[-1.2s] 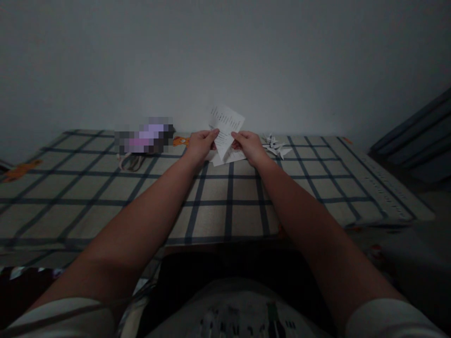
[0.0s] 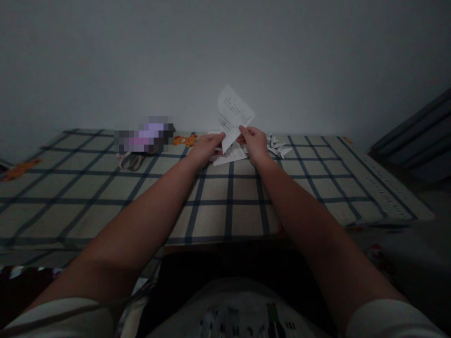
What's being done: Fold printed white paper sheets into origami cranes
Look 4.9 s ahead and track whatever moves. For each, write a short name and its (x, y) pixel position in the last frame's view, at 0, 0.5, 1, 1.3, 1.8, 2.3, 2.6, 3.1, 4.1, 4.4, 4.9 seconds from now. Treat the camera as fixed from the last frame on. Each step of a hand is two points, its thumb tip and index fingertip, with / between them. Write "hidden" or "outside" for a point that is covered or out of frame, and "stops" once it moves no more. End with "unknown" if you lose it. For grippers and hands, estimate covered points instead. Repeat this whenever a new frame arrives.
partly folded printed white paper: (234, 116) (238, 113) (239, 113) (239, 115) (240, 116) (233, 119) (225, 124) (223, 128) (220, 129) (225, 125) (228, 131)
left hand: (227, 133)/(229, 141) (227, 135)/(232, 140) (229, 140)/(232, 142) (227, 141)/(227, 148) (230, 142)/(226, 148) (225, 138)/(231, 137) (220, 128)/(221, 135) (213, 126)/(212, 128) (200, 117)/(204, 122) (217, 128)/(218, 133) (220, 129)/(221, 136)
right hand: (238, 126)/(238, 133) (242, 123)/(242, 132) (243, 121)/(242, 132) (243, 122)/(242, 133) (244, 123)/(243, 133) (239, 127)/(239, 135) (232, 128)/(232, 139) (227, 136)/(230, 142) (227, 138)/(230, 143) (229, 135)/(231, 139) (228, 135)/(228, 131)

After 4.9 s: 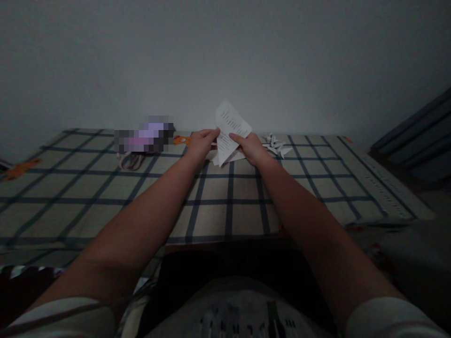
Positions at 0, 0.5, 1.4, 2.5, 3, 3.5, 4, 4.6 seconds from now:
partly folded printed white paper: (229, 131) (234, 129) (230, 112) (228, 122) (231, 121) (231, 126) (224, 132) (222, 134)
left hand: (221, 129)/(221, 136) (230, 140)/(229, 142) (221, 129)/(221, 126) (217, 123)/(216, 131) (217, 127)/(215, 130) (223, 140)/(224, 138) (229, 144)/(226, 141) (230, 145)/(223, 148)
right hand: (229, 135)/(229, 131) (233, 131)/(233, 129) (239, 118)/(238, 127) (242, 120)/(244, 128) (242, 120)/(243, 125) (240, 122)/(247, 113) (229, 131)/(229, 133) (229, 131)/(229, 133)

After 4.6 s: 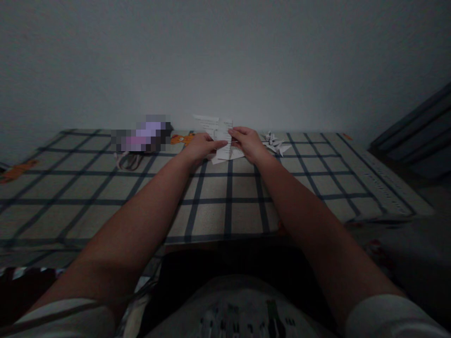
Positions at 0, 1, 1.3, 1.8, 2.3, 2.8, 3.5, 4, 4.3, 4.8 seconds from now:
partly folded printed white paper: (219, 132) (224, 137) (218, 131) (215, 127) (212, 124) (207, 121) (214, 128) (220, 134) (221, 136) (218, 132)
left hand: (228, 143)/(221, 146) (228, 148)/(223, 150) (227, 142)/(225, 140) (224, 138)/(223, 138) (222, 134)/(219, 132) (218, 131)/(216, 128) (222, 136)/(220, 137) (225, 144)/(225, 140) (226, 146)/(225, 145) (224, 140)/(222, 139)
right hand: (226, 129)/(227, 131) (233, 121)/(235, 131) (226, 129)/(228, 133) (225, 135)/(226, 137) (224, 137)/(225, 143) (222, 139)/(222, 143) (219, 134)/(224, 145) (225, 130)/(228, 136) (229, 126)/(230, 134) (227, 129)/(228, 136)

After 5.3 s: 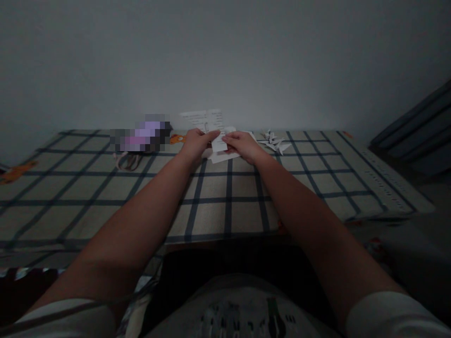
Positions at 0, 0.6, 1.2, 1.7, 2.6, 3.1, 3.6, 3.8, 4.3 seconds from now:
partly folded printed white paper: (211, 124) (205, 121) (208, 122) (221, 141) (224, 137) (223, 137) (220, 135) stops
left hand: (221, 133)/(219, 131) (216, 127)/(213, 131) (218, 129)/(214, 132) (216, 123)/(220, 132) (223, 134)/(221, 140) (220, 132)/(220, 137) stops
right hand: (221, 138)/(222, 142) (220, 140)/(222, 147) (226, 123)/(224, 142) (231, 126)/(231, 131) (227, 130)/(227, 137) (226, 129)/(228, 132) (223, 134)/(230, 139) stops

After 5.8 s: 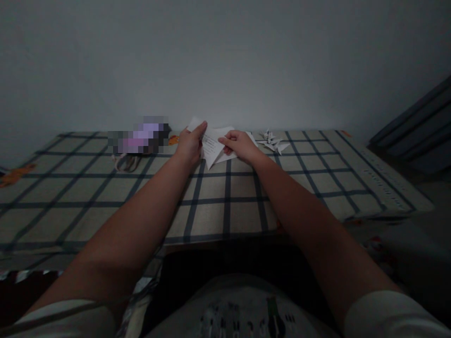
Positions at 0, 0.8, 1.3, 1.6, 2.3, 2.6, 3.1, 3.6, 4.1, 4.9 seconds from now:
partly folded printed white paper: (210, 145) (216, 152) (209, 143) (207, 139) (215, 140) (220, 143) (225, 141) (221, 137) (217, 138) (218, 144)
left hand: (209, 121)/(203, 127) (222, 135)/(217, 137) (208, 120)/(205, 126) (203, 117)/(202, 123) (200, 119)/(198, 120) (220, 130)/(219, 125) (230, 148)/(226, 128) (215, 133)/(215, 122) (201, 115)/(216, 126) (220, 133)/(222, 129)
right hand: (218, 139)/(224, 144) (222, 137)/(225, 139) (222, 137)/(223, 141) (226, 133)/(228, 137) (223, 132)/(228, 136) (226, 129)/(228, 134) (224, 130)/(230, 136) (227, 124)/(233, 133) (227, 126)/(232, 133) (229, 120)/(227, 125)

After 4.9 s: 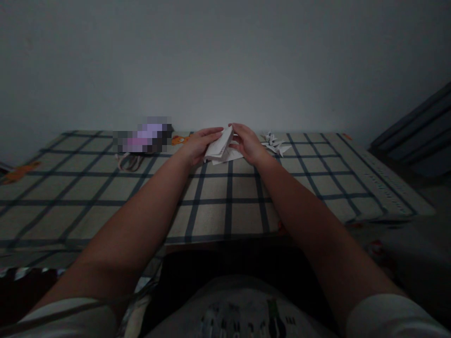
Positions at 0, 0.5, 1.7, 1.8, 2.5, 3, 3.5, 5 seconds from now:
partly folded printed white paper: (220, 145) (221, 153) (219, 157) (219, 157) (220, 156) (220, 157) (220, 157) (221, 153)
left hand: (223, 134)/(224, 130) (223, 137)/(224, 136) (222, 137)/(220, 139) stops
right hand: (232, 122)/(229, 127) (226, 132)/(227, 134) (223, 136)/(224, 137) (223, 136)/(224, 137) (223, 136)/(224, 135) (222, 136)/(224, 133) (222, 138)/(224, 137) (224, 136)/(226, 138)

